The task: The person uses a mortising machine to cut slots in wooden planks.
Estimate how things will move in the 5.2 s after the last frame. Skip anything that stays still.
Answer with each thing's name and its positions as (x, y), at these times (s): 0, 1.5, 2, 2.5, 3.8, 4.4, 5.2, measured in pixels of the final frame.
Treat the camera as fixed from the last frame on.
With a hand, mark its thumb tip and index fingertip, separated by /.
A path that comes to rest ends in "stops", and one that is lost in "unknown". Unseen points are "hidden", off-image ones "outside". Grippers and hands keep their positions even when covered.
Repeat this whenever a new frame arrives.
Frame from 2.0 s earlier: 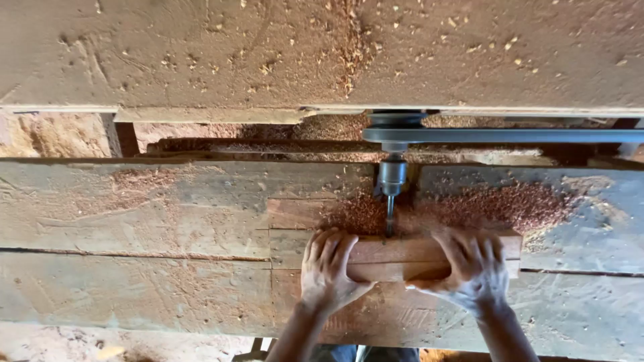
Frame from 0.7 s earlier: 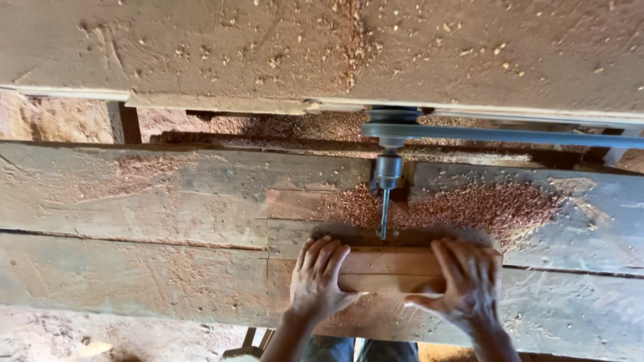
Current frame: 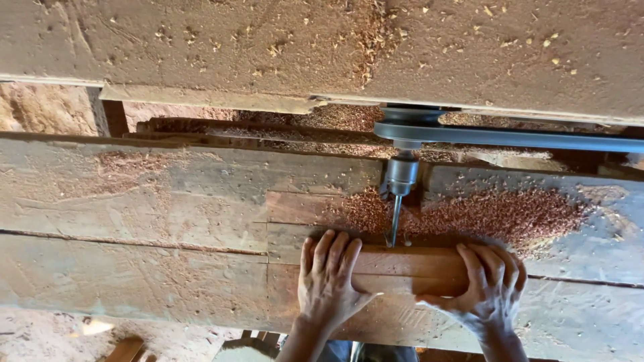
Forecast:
left hand: (382, 291)/(356, 240) (369, 271)/(357, 235) (370, 273)/(356, 235) (375, 275)/(357, 233) (380, 288)/(355, 238) (385, 288)/(354, 237) (379, 282)/(350, 238)
right hand: (416, 299)/(461, 249) (420, 288)/(467, 238) (420, 287)/(469, 234) (421, 285)/(471, 232) (415, 295)/(463, 248) (416, 293)/(463, 247) (417, 294)/(461, 243)

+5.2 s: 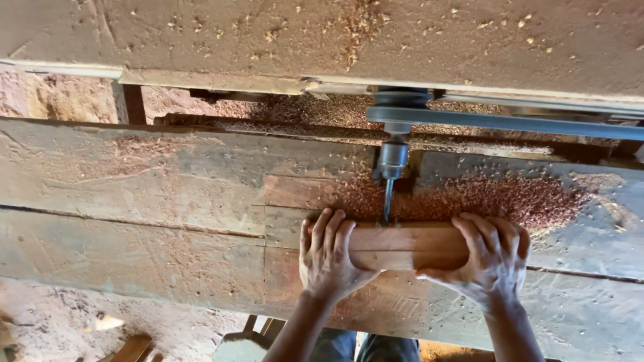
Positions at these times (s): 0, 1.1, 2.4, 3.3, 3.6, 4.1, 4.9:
reddish wooden plank with slots: (411, 247) (406, 245) (402, 246) (404, 244) (402, 242) stops
left hand: (380, 265)/(350, 220) (382, 263)/(350, 217) (376, 269)/(347, 222) (377, 263)/(350, 218) (370, 264)/(349, 217) (372, 261)/(349, 219) (348, 236)/(346, 215)
right hand: (416, 273)/(458, 223) (412, 269)/(455, 222) (406, 270)/(447, 222) (407, 268)/(451, 218) (407, 263)/(449, 215) stops

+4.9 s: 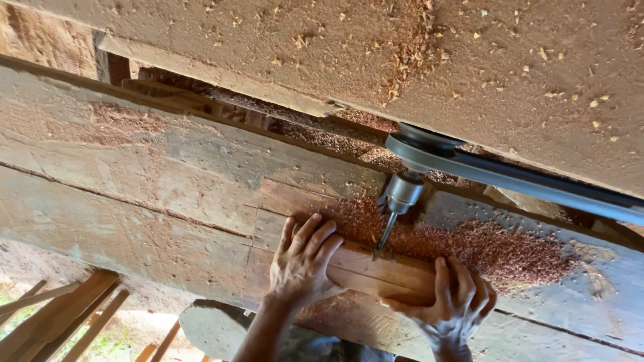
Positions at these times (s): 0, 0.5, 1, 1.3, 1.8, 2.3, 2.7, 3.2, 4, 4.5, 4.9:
reddish wooden plank with slots: (384, 275) (383, 271) (385, 273) (381, 268) (376, 280) (377, 278) (376, 277) (375, 283) (373, 283) (373, 279) (371, 277)
left hand: (333, 255)/(336, 237) (336, 253)/(336, 232) (343, 264)/(337, 231) (344, 281)/(337, 225) (340, 296)/(327, 235) (341, 287)/(331, 235) (342, 287)/(329, 234) (344, 295)/(320, 245) (336, 292)/(325, 242) (340, 293)/(324, 238) (333, 283)/(324, 232)
right hand: (386, 299)/(441, 261) (385, 296)/(443, 261) (384, 295)/(442, 261) (383, 292)/(438, 253) (377, 310)/(430, 269) (377, 306)/(432, 267) (377, 300)/(431, 265) (377, 310)/(430, 270) (372, 309)/(426, 276) (372, 308)/(424, 269) (368, 302)/(425, 272)

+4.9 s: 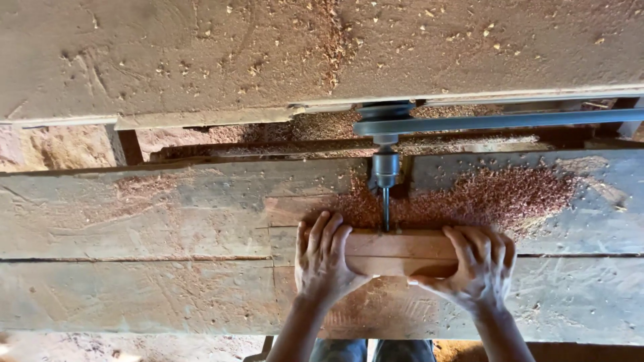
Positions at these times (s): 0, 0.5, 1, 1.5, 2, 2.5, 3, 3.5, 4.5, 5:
right hand: (409, 278)/(450, 231) (411, 270)/(448, 221) (410, 272)/(445, 221) (409, 280)/(448, 231) (406, 275)/(442, 230) (410, 279)/(443, 230) (408, 274)/(444, 226) (411, 274)/(446, 223) (409, 265)/(447, 214) (408, 271)/(443, 220)

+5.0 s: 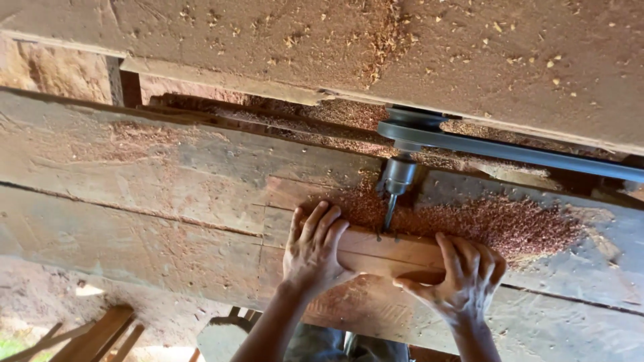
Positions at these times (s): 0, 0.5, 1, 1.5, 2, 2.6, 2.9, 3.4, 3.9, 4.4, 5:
reddish wooden plank with slots: (392, 256) (390, 258) (390, 257) (393, 256) (395, 259) (393, 256) (386, 258) (381, 276) (362, 275) (360, 268) (361, 265)
left hand: (362, 268)/(344, 221) (353, 275)/(344, 223) (355, 271)/(344, 224) (361, 274)/(339, 226) (368, 278)/(337, 228) (356, 274)/(340, 219) (353, 277)/(338, 223) (356, 302)/(333, 240) (319, 289)/(310, 234) (316, 286)/(311, 233) (310, 279)/(313, 236)
right hand: (393, 280)/(441, 237) (394, 279)/(441, 242) (390, 278)/(442, 243) (398, 278)/(440, 232) (398, 285)/(439, 239) (398, 280)/(442, 240) (391, 282)/(436, 239) (427, 275)/(446, 261) (406, 272)/(425, 263) (409, 260)/(426, 257) (412, 253)/(425, 254)

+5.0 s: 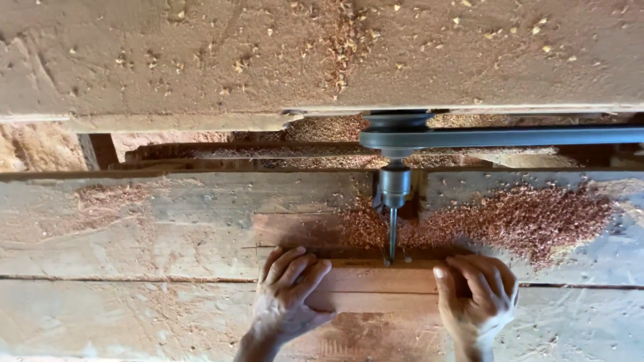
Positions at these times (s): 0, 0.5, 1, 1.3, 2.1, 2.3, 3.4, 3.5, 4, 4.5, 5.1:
reddish wooden plank with slots: (384, 286) (384, 283) (384, 279) (383, 278) (384, 278) (385, 278) (383, 305) (380, 299) (376, 288) (373, 285) (371, 279)
left hand: (331, 310)/(326, 263) (333, 302)/(327, 261) (332, 302)/(327, 258) (333, 296)/(324, 260) (330, 295)/(325, 257) (333, 292)/(326, 257) (341, 316)/(315, 297) (341, 317)/(316, 282) (325, 309)/(315, 263) (323, 301)/(314, 260) (323, 298)/(317, 260)
right hand: (439, 263)/(453, 262) (443, 257)/(454, 259) (444, 250)/(451, 254) (450, 249)/(453, 253) (451, 250)/(454, 253) (452, 249)/(457, 252) (445, 308)/(458, 294) (434, 295)/(453, 278) (427, 266)/(449, 266) (427, 263)/(446, 264) (431, 250)/(443, 256)

